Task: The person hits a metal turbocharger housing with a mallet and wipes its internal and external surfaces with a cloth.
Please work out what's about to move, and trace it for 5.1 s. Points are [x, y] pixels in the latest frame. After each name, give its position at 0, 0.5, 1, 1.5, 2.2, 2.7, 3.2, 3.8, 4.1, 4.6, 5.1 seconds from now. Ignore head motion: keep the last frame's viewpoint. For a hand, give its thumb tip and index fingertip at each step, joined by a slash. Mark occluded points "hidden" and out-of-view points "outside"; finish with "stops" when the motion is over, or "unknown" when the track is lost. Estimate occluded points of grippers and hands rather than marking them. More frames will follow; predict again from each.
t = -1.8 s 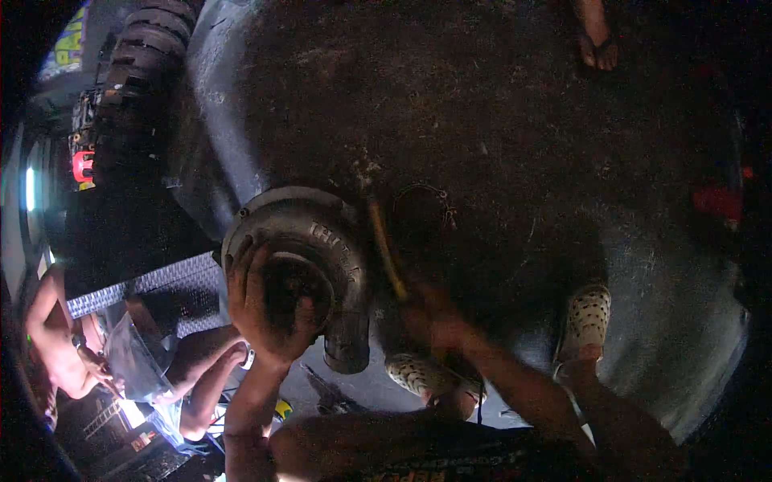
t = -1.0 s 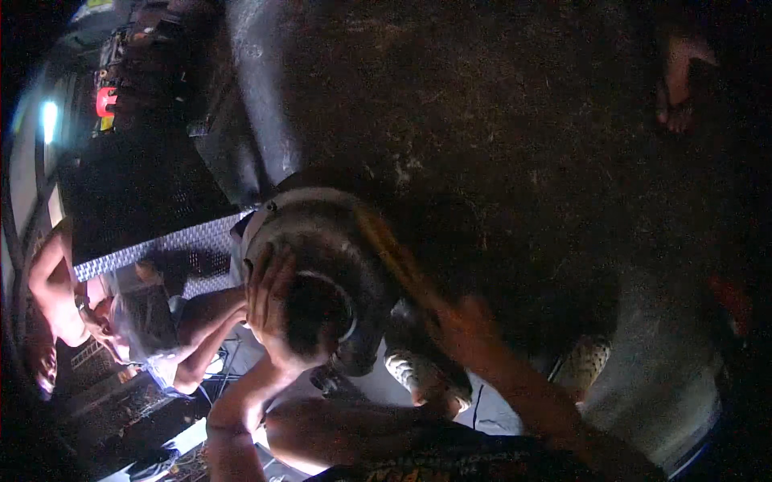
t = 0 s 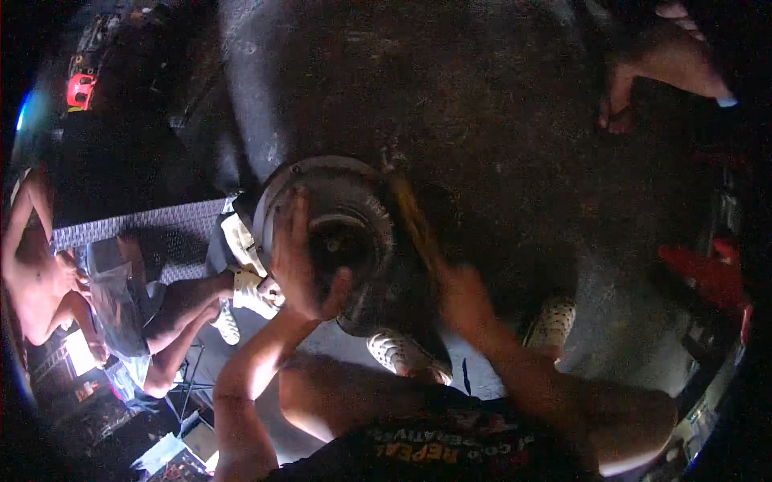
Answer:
yellow long-handled brush: [422, 239] [419, 237] [414, 164] [492, 230] [468, 277] stops
stained yellow cloth: [241, 241] [241, 241] [241, 241] [276, 219] [325, 173] [485, 249] [295, 174] [291, 202] [300, 188] [439, 106] [450, 195]
left hand: [346, 259]/[300, 198] [328, 235]/[268, 186] [360, 226]/[306, 171] [273, 220]/[260, 220] [284, 318]/[232, 262] [413, 321]/[408, 286] [319, 330]/[304, 321] [313, 320]/[302, 311] [304, 332]/[295, 326] [314, 348]/[307, 343] [300, 327]/[294, 319]
right hand: [434, 266]/[428, 241] [424, 258]/[406, 221] [436, 204]/[426, 193] [481, 260]/[490, 230] [362, 223]/[372, 195] [442, 229]/[443, 202] [311, 216]/[277, 209] [303, 235]/[281, 220] [308, 198]/[291, 183] [445, 167]/[451, 148] [408, 187]/[418, 174]

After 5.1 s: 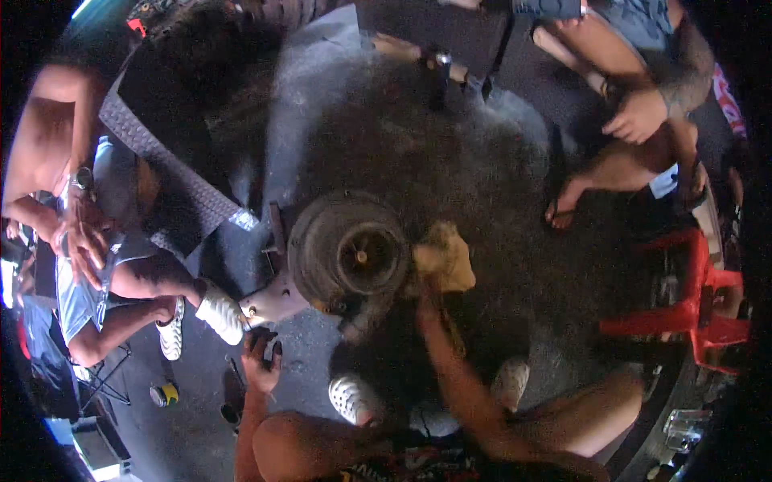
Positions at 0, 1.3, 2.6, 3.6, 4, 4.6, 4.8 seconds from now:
stained yellow cloth: [444, 257] [405, 229] [434, 297] [344, 349] [289, 379] [287, 380] [290, 391]
left hand: [277, 349]/[273, 339] [277, 384]/[275, 378] [311, 380]/[308, 374] [308, 370]/[317, 350] [276, 386]/[289, 371] [268, 397]/[276, 390] [270, 409]/[278, 400]
right hand: [414, 244]/[417, 241] [377, 252]/[378, 236] [434, 323]/[438, 313] [316, 366]/[311, 364] [271, 373]/[260, 375] [423, 362]/[414, 354] [467, 340]/[452, 335]

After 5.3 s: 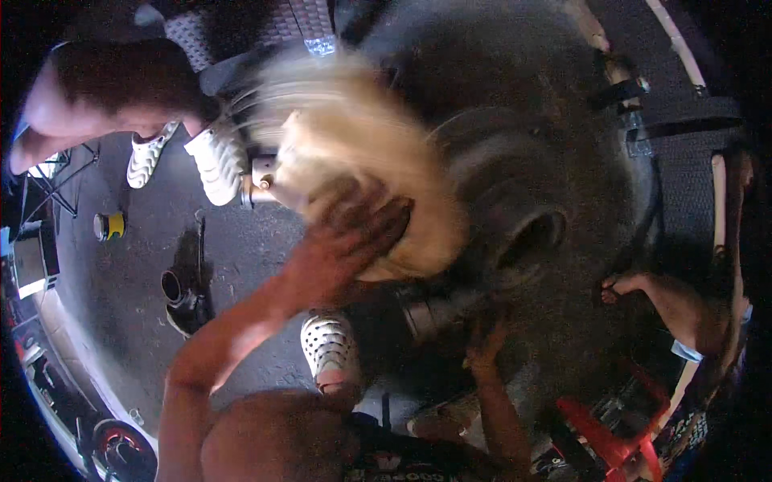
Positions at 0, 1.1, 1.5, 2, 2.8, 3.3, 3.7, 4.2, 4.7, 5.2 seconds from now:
stained yellow cloth: [368, 187] [432, 182] [451, 139] [433, 170] [476, 148] [407, 175] [318, 240] [460, 198] [472, 170] [478, 170]
left hand: [339, 262]/[350, 234] [411, 304]/[423, 266] [412, 222]/[418, 182] [422, 227]/[431, 181] [498, 189]/[483, 180] [331, 259]/[353, 229] [283, 275]/[301, 251] [511, 285]/[536, 231] [499, 257]/[545, 222] [506, 250]/[531, 237]
right hand: [481, 327]/[499, 307] [482, 310]/[510, 295] [498, 305]/[518, 291] [510, 207]/[516, 187] [489, 193]/[497, 179] [499, 195]/[511, 184] [536, 336]/[571, 316] [567, 263]/[556, 243] [553, 248]/[542, 224] [508, 221]/[505, 198]

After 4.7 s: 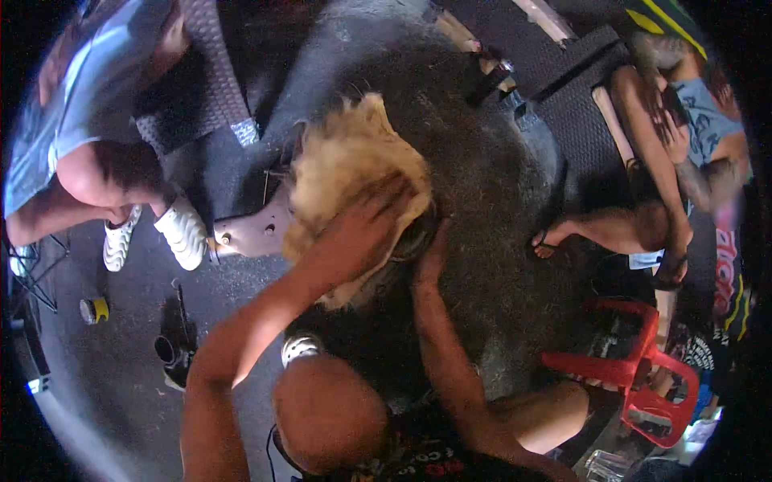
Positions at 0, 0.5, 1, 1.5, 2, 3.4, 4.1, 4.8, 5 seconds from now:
metal turbocharger: [356, 223] [356, 223] [356, 223] [356, 223] [314, 216] [314, 185] [303, 203] [311, 178] [329, 171]
stained yellow cloth: [352, 187] [357, 186] [394, 329] [415, 324] [471, 286] [324, 248] [318, 273] [335, 239] [353, 209]
left hand: [393, 237]/[413, 201] [408, 237]/[426, 221] [371, 363]/[390, 357] [379, 314]/[394, 283] [324, 340]/[295, 282] [312, 321]/[297, 289] [317, 332]/[289, 290] [231, 297]/[255, 273] [330, 262]/[310, 237]
right hand: [446, 222]/[440, 211] [408, 219]/[403, 204] [437, 246]/[425, 243] [430, 321]/[419, 292] [441, 304]/[431, 277] [291, 283]/[300, 246] [339, 324]/[340, 295] [327, 284]/[339, 233] [363, 238]/[375, 198]

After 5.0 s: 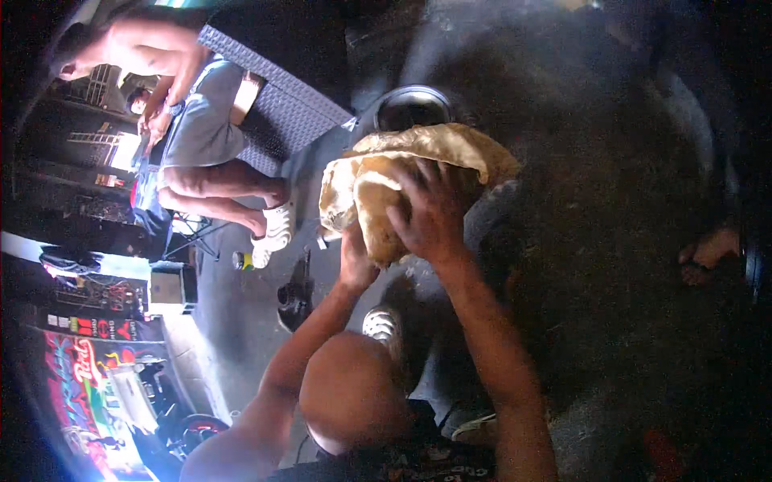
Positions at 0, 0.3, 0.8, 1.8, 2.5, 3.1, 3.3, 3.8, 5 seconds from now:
metal turbocharger: [404, 151] [411, 137] [420, 158] [403, 165] [421, 164] [419, 165] [415, 166] [411, 166] [412, 160]
yellow long-handled brush: [511, 295] [511, 295] [511, 295] [531, 227] [454, 103] [442, 95] [420, 111] [387, 127] [398, 106]
stained yellow cloth: [408, 181] [416, 162] [603, 234] [537, 258] stops
left hand: [386, 232]/[378, 209] [407, 207]/[394, 189] [431, 232]/[405, 209] [412, 227]/[388, 199] [436, 165]/[392, 99] [434, 159]/[385, 95] [430, 161]/[386, 99] [430, 163]/[385, 97] [409, 141]/[362, 96]
right hand: [390, 203]/[395, 164] [407, 174]/[411, 154] [626, 230]/[642, 223] [586, 287]/[586, 257] [580, 160]/[552, 122] [576, 156]/[527, 108] [559, 167]/[486, 100] [504, 176]/[465, 112] [501, 112]/[456, 93]

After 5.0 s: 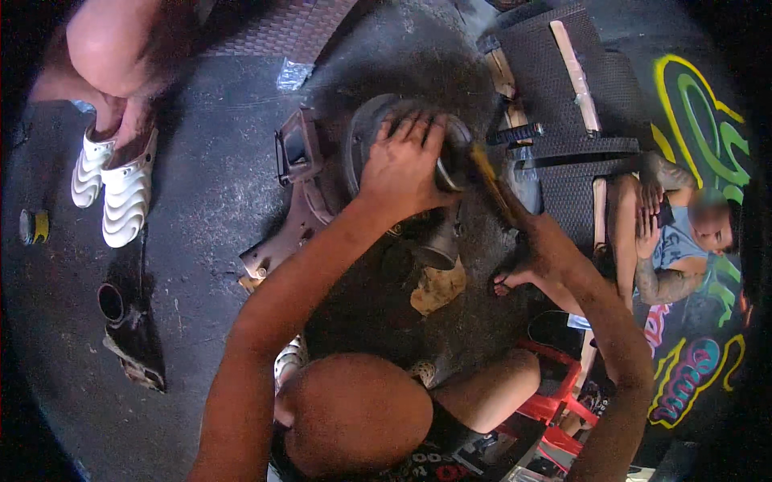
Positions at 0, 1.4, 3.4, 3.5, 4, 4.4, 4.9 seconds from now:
yellow long-handled brush: [504, 193] [522, 138] [493, 158] [514, 163] [490, 112] [487, 108] [478, 120]
left hand: [455, 194]/[442, 113] [463, 194]/[452, 115] [446, 190]/[429, 113] [451, 187]/[426, 112] [452, 138]/[444, 97] [440, 111]/[434, 93] [428, 106]/[423, 90]
right hand: [518, 221]/[503, 186] [541, 143]/[507, 125] [529, 183]/[508, 155] [538, 174]/[514, 141] [490, 119]/[494, 108] [494, 110]/[500, 96] [480, 128]/[483, 110]

